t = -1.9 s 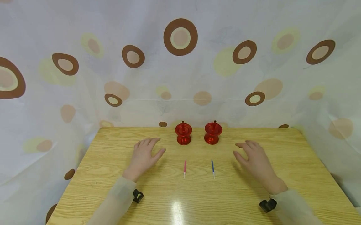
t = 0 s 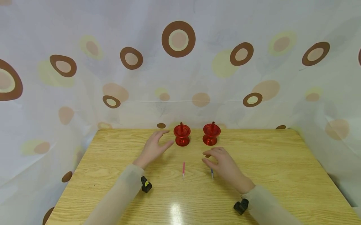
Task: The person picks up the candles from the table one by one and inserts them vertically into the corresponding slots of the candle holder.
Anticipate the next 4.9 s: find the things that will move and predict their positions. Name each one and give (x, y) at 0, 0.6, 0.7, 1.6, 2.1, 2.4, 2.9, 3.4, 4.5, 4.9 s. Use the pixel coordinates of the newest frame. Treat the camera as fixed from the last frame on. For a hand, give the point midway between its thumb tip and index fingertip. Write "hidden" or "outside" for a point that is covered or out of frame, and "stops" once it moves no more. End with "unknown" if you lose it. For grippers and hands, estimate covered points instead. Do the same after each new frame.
left hand: (176, 135) (178, 133) (178, 133) (183, 131) stops
right hand: (206, 156) (201, 157) (200, 158) (190, 162) (189, 162) (188, 163) (187, 166) (186, 167) (188, 168) (191, 169)

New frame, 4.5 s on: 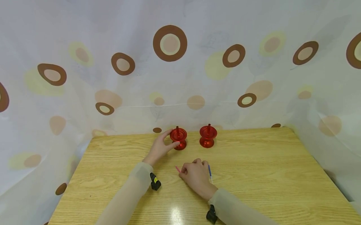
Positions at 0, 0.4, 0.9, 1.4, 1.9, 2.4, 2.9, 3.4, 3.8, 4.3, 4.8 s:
pink birthday candle: (180, 172) (180, 172) (182, 163) (185, 148) (186, 138) (183, 130) (180, 124) (177, 120) (176, 119) (176, 121) (177, 122)
right hand: (185, 172) (188, 173) (189, 164) (190, 151) (190, 140) (187, 129) (184, 123) (181, 120) (180, 119) (180, 121) (180, 122)

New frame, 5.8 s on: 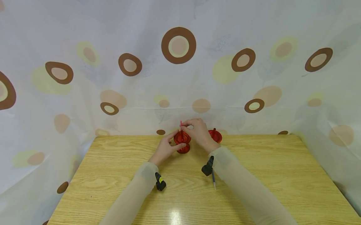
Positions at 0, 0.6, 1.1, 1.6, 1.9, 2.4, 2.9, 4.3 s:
left hand: (186, 135) (186, 136) (186, 136) (186, 136) (186, 136) (186, 135) (185, 136) (181, 144)
right hand: (185, 126) (185, 127) (185, 127) (185, 128) (185, 127) (188, 127) (190, 129) (198, 139)

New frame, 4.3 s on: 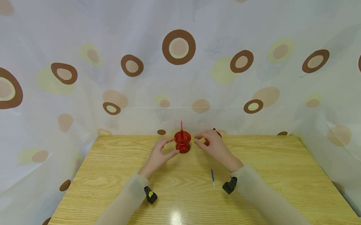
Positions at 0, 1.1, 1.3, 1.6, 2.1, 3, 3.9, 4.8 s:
left hand: (182, 143) (186, 156) (188, 157) (189, 160) (194, 163) (201, 167) (211, 172) (214, 174)
right hand: (198, 139) (207, 149) (208, 151) (210, 154) (215, 156) (224, 159) (229, 156) (228, 146)

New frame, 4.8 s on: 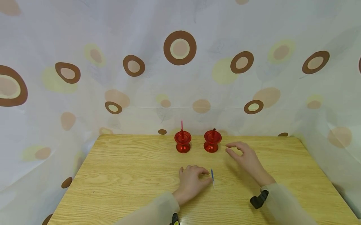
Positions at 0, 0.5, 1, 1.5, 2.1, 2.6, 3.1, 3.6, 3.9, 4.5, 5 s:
blue birthday candle: (213, 177) (213, 177) (213, 177) (213, 177) (213, 177) (213, 177) (211, 176) (209, 174) (208, 172) (207, 162) (204, 152)
left hand: (214, 174) (215, 174) (215, 175) (215, 174) (217, 176) (216, 178) (211, 178) (208, 175) (207, 173) (207, 162) (207, 154)
right hand: (228, 146) (226, 137) (219, 134) stops

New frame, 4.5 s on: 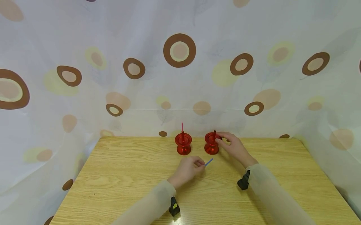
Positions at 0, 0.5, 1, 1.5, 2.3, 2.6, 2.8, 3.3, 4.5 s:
blue birthday candle: (207, 164) (204, 154) (206, 146) (210, 139) (213, 131) (214, 129) (214, 128) (215, 125) (216, 123)
left hand: (208, 164) (207, 155) (210, 147) (214, 140) (216, 133) (218, 131) (217, 130) (218, 128) (220, 126)

